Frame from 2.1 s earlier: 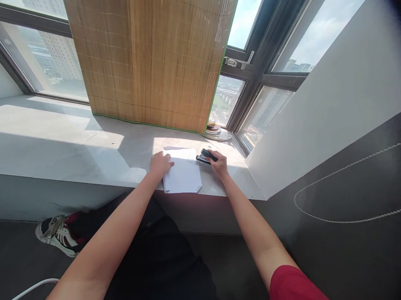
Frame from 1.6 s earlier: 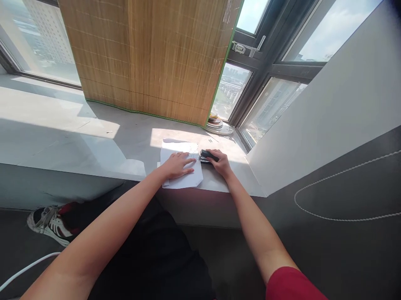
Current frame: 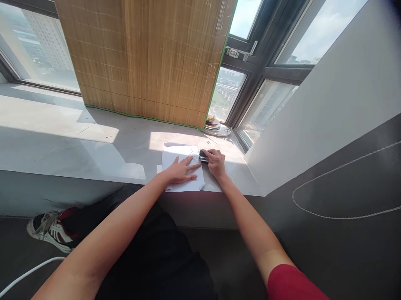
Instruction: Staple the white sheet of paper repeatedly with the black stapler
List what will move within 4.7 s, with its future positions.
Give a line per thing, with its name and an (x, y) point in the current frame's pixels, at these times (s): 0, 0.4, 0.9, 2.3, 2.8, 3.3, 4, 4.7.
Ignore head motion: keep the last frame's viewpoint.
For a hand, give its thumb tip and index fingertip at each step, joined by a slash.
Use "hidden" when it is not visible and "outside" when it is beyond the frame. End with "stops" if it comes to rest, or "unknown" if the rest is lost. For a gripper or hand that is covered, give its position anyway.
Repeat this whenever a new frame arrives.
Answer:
black stapler: (204, 157) (206, 154) (182, 153) (152, 143) (152, 143) (173, 154) (185, 153) (185, 155)
left hand: (198, 176)/(200, 164) (197, 175)/(197, 161) (172, 145)/(174, 147) (180, 151)/(176, 163) (188, 158)/(183, 168) (173, 147)/(171, 157) (177, 165)/(174, 155) (183, 159)/(176, 153)
right hand: (207, 156)/(200, 150) (211, 157)/(208, 146) (186, 157)/(182, 144) (162, 140)/(165, 135) (153, 133)/(148, 134) (172, 155)/(173, 157) (184, 163)/(184, 154) (203, 146)/(197, 151)

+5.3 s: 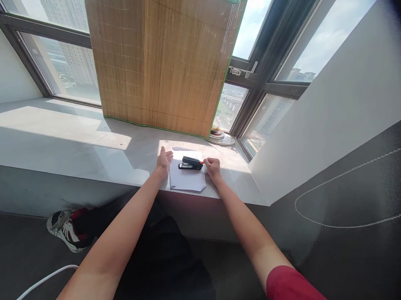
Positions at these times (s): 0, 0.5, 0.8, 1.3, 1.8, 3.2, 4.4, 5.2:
left hand: (162, 147)/(174, 151) (163, 148)/(173, 152) (163, 148)/(174, 151) (167, 152)/(178, 156) (174, 158)/(177, 153) (192, 163)/(191, 165) (165, 144)/(166, 142) (166, 149)/(169, 149)
right hand: (205, 161)/(211, 167) (198, 159)/(198, 159) (192, 166)/(193, 163) (196, 168)/(189, 167) (197, 165)/(194, 163) (194, 166)/(190, 165) (212, 153)/(210, 152) (211, 157)/(209, 155)

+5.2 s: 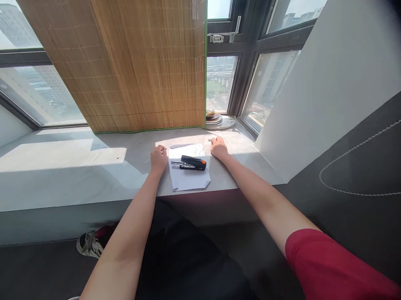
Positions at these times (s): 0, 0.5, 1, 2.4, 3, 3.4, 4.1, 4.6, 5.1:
black stapler: (192, 163) (191, 161) (192, 160) (191, 159) (193, 164) (193, 162) (207, 147) (205, 149) (203, 150)
small strip of staples: (165, 149) (170, 150) (174, 157) (175, 162) hidden hidden hidden hidden hidden
left hand: (163, 150)/(166, 149) (169, 150)/(172, 149) (174, 160)/(176, 157) (177, 164)/(177, 164) (188, 171)/(184, 162) (187, 168)/(183, 160) (175, 162)/(177, 159) (187, 166)/(184, 161) (189, 170)/(196, 164)
right hand: (213, 145)/(210, 144) (189, 159)/(190, 159) (191, 163)/(188, 158) (191, 163)/(187, 157) (191, 166)/(187, 162) (190, 163)/(188, 158) (210, 145)/(205, 141) (203, 148)/(200, 143) (200, 150)/(194, 148)

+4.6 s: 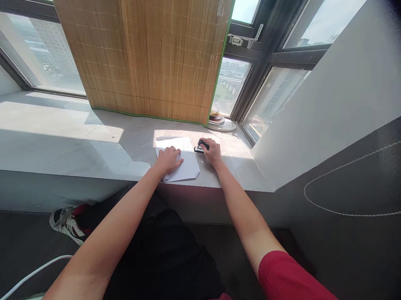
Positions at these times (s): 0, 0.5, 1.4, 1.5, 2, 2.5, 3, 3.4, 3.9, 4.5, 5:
black stapler: (202, 147) (200, 147) (192, 149) (192, 149) (192, 150) (191, 150) (196, 147) (201, 146) (173, 152) (208, 156) (159, 150)
white sheet of paper: (178, 159) (177, 161) (176, 161) (176, 161) (176, 161) (176, 161) (176, 161) (176, 161) (175, 162) (210, 165) (154, 158)
left hand: (182, 159)/(180, 154) (184, 163)/(191, 160) (192, 167)/(196, 158) (191, 167)/(196, 158) (192, 167)/(196, 158) (192, 167)/(196, 159) (191, 166)/(193, 152) (188, 156)/(186, 146) (163, 139)/(165, 141) (165, 138)/(167, 141) (170, 139)/(171, 147)
right hand: (201, 145)/(199, 140) (198, 147)/(192, 143) (195, 147)/(188, 144) (195, 148)/(187, 145) (195, 148)/(188, 146) (193, 150)/(186, 148) (199, 147)/(192, 140) (206, 151)/(201, 136) (175, 155)/(169, 140) (210, 151)/(209, 140) (197, 143)/(199, 139)

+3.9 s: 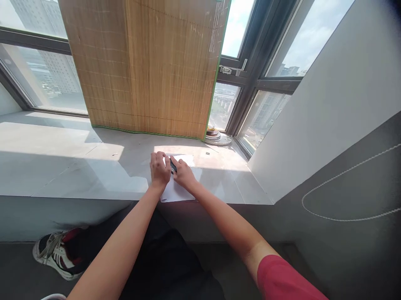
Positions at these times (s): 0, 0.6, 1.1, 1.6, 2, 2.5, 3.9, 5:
black stapler: (174, 167) (209, 171) (160, 166) (160, 166) (160, 166) (160, 166) (160, 166) (182, 166)
white sheet of paper: (177, 178) (211, 180) (186, 177) stops
left hand: (165, 156)/(167, 157) (167, 155)/(169, 157) (172, 156)/(173, 164) (186, 167)/(186, 173) (186, 168)/(186, 173) (169, 159)/(172, 164) (162, 159)/(168, 159) (163, 152)/(170, 159)
right hand: (176, 171)/(170, 156) (209, 166)/(208, 155) (197, 157)/(198, 153) (159, 154)/(159, 149) (156, 148)/(153, 143) (167, 168)/(163, 162) (201, 164)/(205, 171) (187, 171)/(178, 171)

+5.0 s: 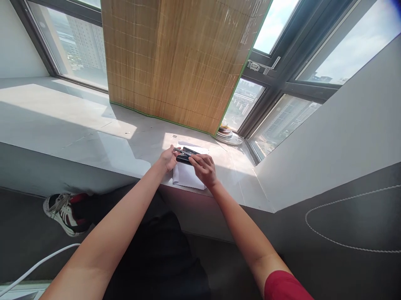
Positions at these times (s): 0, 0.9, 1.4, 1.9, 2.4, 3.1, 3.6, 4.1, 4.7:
black stapler: (189, 157) (197, 160) (194, 160) (196, 162) (196, 162) (195, 159) (194, 159) (195, 159) (199, 157)
left hand: (173, 139)/(179, 147) (186, 141)/(185, 144) (199, 154)/(195, 160) (173, 136)/(176, 135) (172, 137)/(174, 138) (183, 154)/(186, 155) (187, 157)/(189, 157) stops
right hand: (194, 162)/(186, 160) (196, 160)/(199, 156) (191, 160)/(185, 155) (218, 150)/(218, 147) (224, 147)/(221, 146) (196, 162)/(197, 155) (198, 162)/(196, 156) (198, 162)/(196, 156) (202, 159)/(201, 154)

